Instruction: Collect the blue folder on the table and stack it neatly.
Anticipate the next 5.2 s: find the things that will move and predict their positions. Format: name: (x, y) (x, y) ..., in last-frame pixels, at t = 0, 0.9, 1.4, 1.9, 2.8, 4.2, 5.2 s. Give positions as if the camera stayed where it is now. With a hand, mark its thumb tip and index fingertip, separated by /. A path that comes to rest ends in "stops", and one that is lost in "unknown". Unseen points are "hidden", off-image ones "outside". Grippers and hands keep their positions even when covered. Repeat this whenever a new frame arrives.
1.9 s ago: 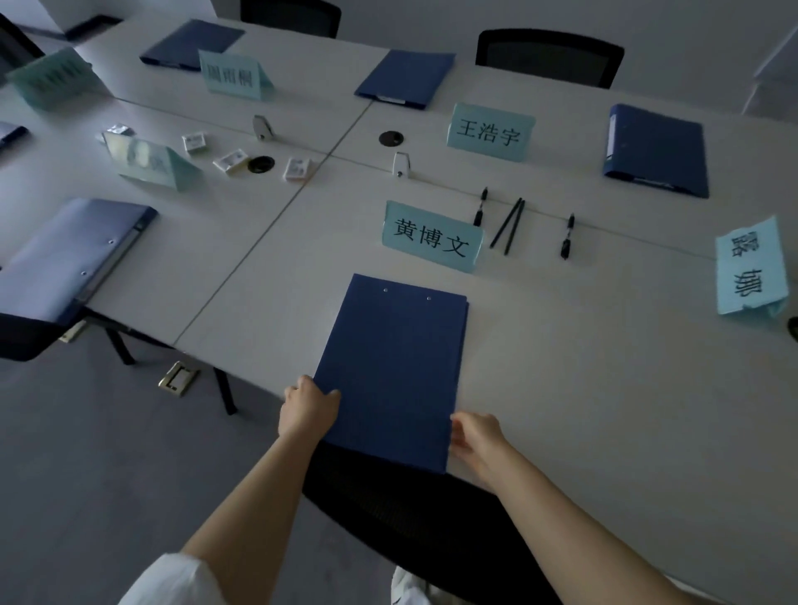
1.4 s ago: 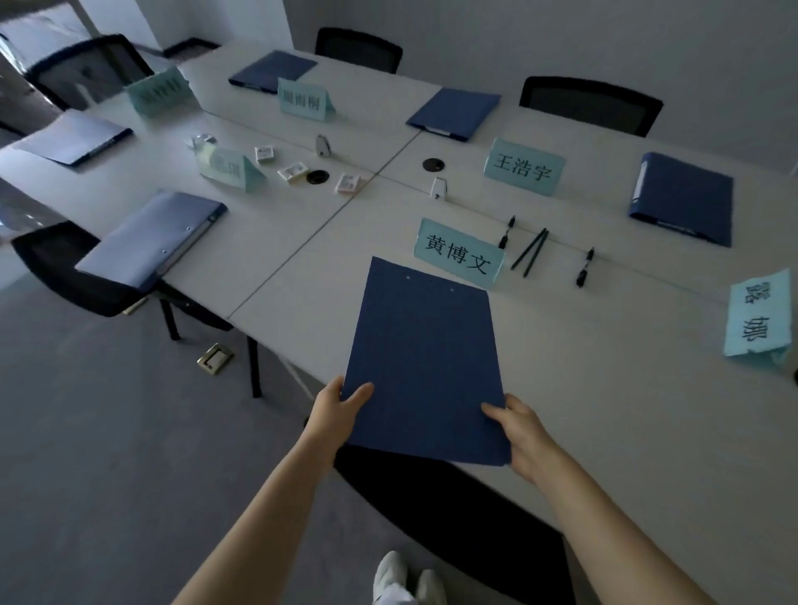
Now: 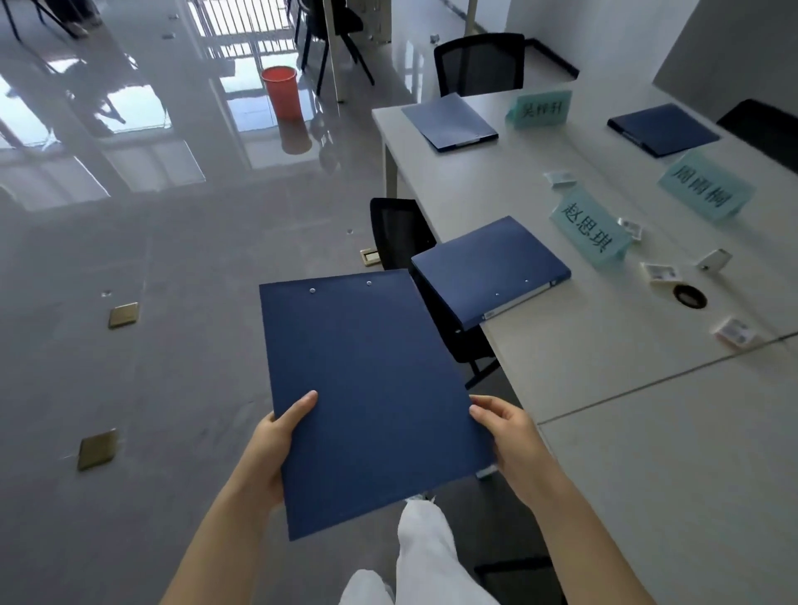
blue folder: (368, 393) (349, 271) (329, 248) (287, 242) hidden hidden hidden
blue folder: (493, 269) (493, 267) (497, 240) (395, 200) (274, 205) (316, 81) (385, 49)
left hand: (318, 394)/(326, 400) (316, 262)/(319, 275) (294, 240)/(300, 253) (257, 224)/(270, 240) (231, 186)/(237, 198) (286, 46)/(292, 56) (371, 2)/(374, 13)
right hand: (471, 407)/(461, 402) (477, 297)/(470, 311) (481, 256)/(488, 271) (422, 234)/(422, 220) (321, 185)/(323, 170) (334, 48)/(331, 63) (393, 96)/(411, 102)

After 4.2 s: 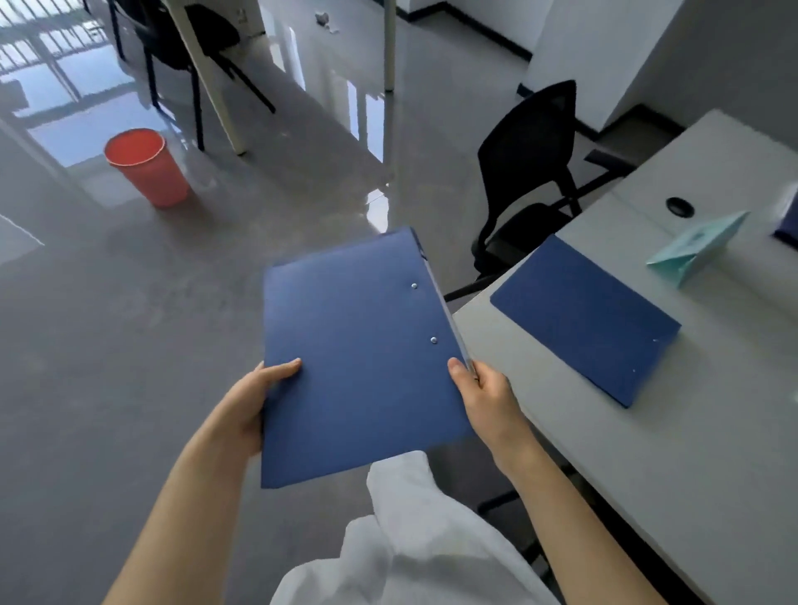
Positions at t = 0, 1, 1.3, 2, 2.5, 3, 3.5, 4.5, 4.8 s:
blue folder: (362, 355) (407, 144) (424, 131) (446, 134) (461, 130) (414, 90) hidden hidden hidden
blue folder: (586, 317) (583, 320) (560, 314) (566, 316) (596, 233) (491, 154) (436, 79) (520, 24) (554, 23)
left hand: (306, 362)/(311, 355) (382, 115)/(384, 129) (403, 97)/(404, 115) (429, 100)/(427, 120) (442, 95)/(440, 116) (410, 62)/(414, 93) (401, 19)/(400, 31) outside outside
right hand: (450, 358)/(440, 376) (473, 287)/(501, 284) (476, 272)/(491, 281) (502, 271)/(506, 281) (527, 186)/(547, 216) (495, 158)/(504, 140) (456, 73)/(457, 67) outside outside/(587, 5)

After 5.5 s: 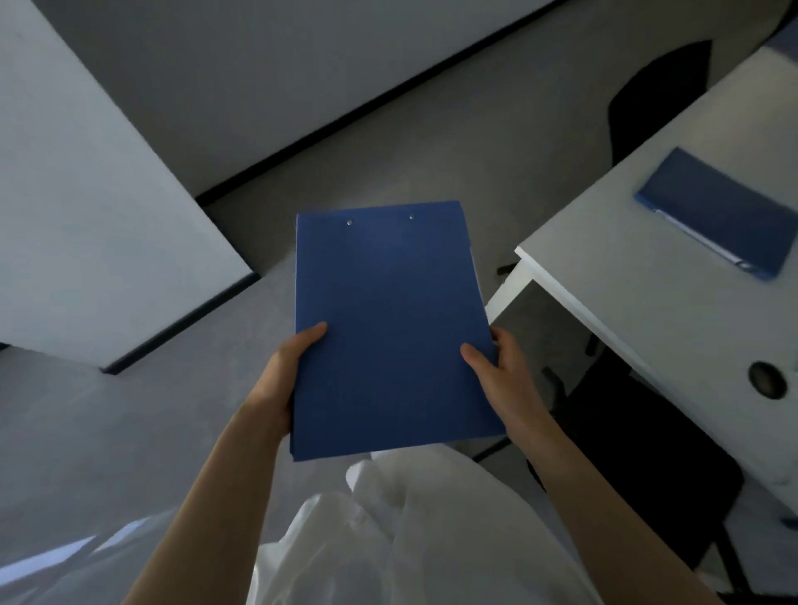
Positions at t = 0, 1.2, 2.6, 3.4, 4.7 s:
blue folder: (389, 327) (495, 47) (627, 20) (621, 14) hidden
blue folder: (721, 211) (721, 211) (675, 191) (666, 181) (613, 8)
left hand: (330, 326)/(342, 336) (476, 19)/(471, 34) outside/(614, 9) outside/(611, 4) outside
right hand: (465, 343)/(475, 327) (531, 73)/(545, 85) (609, 143)/(622, 157) (621, 143)/(613, 152) (629, 5)/(630, 11)

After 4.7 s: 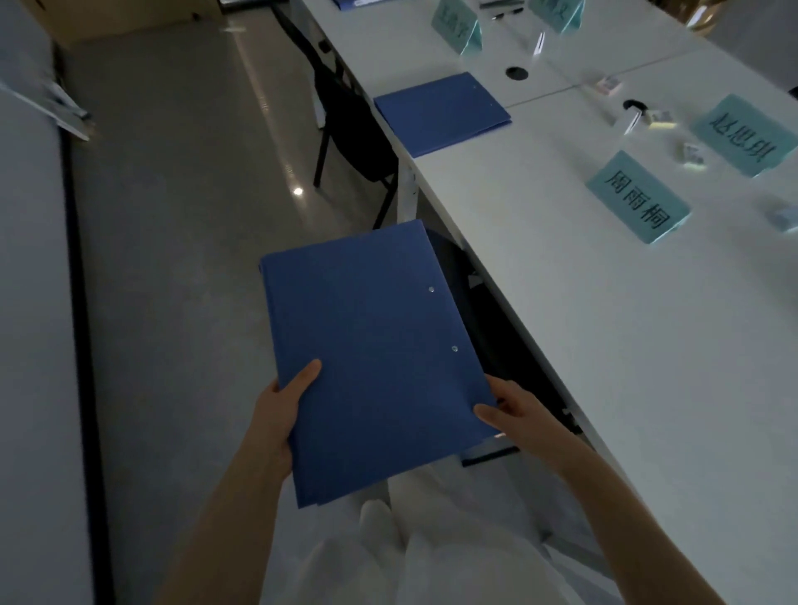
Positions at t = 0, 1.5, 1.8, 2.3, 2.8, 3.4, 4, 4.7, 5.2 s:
blue folder: (374, 362) outside outside outside outside outside hidden hidden hidden
blue folder: (441, 112) (441, 112) (441, 109) (438, 123) (434, 119) (419, 64) (287, 36) outside outside
left hand: (323, 360)/(318, 367) (241, 57)/(248, 70) (263, 31)/(270, 46) (278, 16)/(283, 32) (280, 18)/(282, 34) (273, 9)/(275, 27) outside/(240, 29) outside outside
right hand: (468, 406)/(458, 392) (369, 100)/(358, 115) (404, 120)/(414, 123) (400, 142)/(404, 145) (401, 124)/(408, 136) (400, 77)/(408, 71) (331, 15)/(326, 0) outside outside

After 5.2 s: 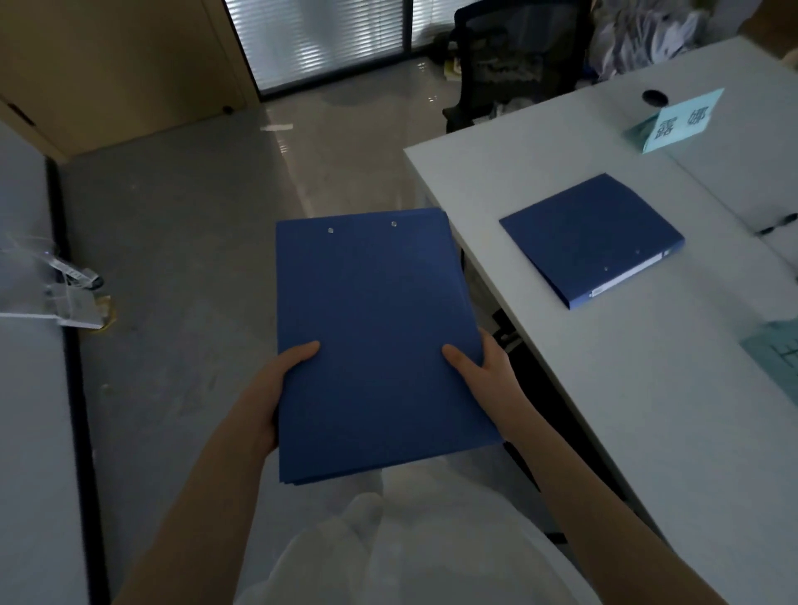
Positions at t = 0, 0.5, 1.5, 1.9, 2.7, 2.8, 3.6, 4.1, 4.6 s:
blue folder: (378, 342) (370, 168) (399, 62) (421, 70) (431, 68) (432, 66) (400, 27) hidden hidden
blue folder: (592, 237) (592, 237) (586, 235) (555, 247) (541, 248) (545, 235) (498, 112) (389, 36) (424, 17)
left hand: (324, 345)/(329, 350) (329, 192)/(333, 202) (376, 82)/(383, 89) (396, 91)/(401, 96) (407, 86)/(413, 87) (408, 85)/(414, 85) (381, 43)/(387, 51) outside outside
right hand: (441, 340)/(458, 323) (429, 199)/(432, 195) (507, 227)/(533, 228) (481, 243)/(503, 243) (515, 257)/(515, 277) (524, 244)/(523, 255) (497, 114)/(501, 116) (407, 49)/(416, 61) outside/(455, 14)

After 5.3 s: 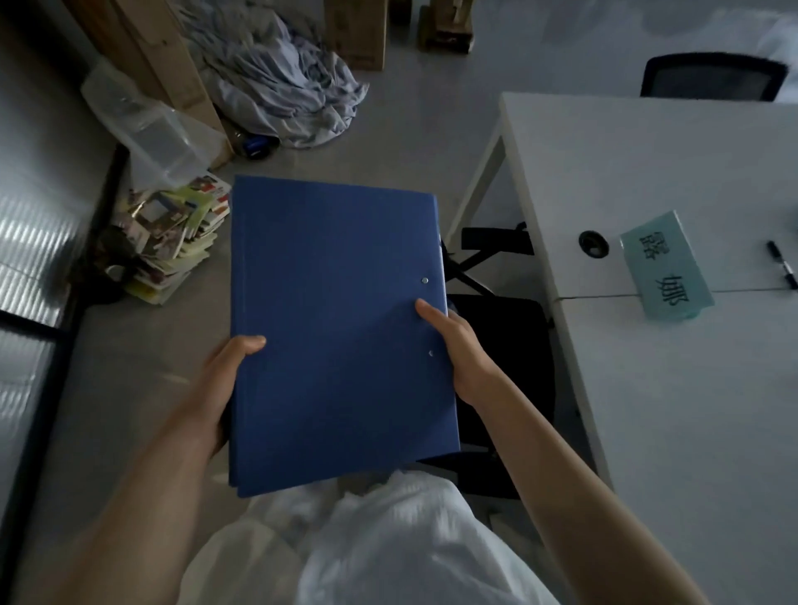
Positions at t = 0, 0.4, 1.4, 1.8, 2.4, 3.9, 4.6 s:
blue folder: (343, 332) (265, 205) (368, 15) outside (526, 0) (605, 65) (637, 78)
left hand: (266, 335)/(281, 333) (196, 157)/(226, 191) outside/(342, 5) outside outside (622, 61)/(641, 59) (646, 72)/(687, 81)
right hand: (415, 303)/(409, 309) (335, 202)/(336, 220) (416, 6)/(414, 38) outside/(455, 6) (550, 14)/(541, 43) (582, 63)/(601, 82) (609, 72)/(624, 86)

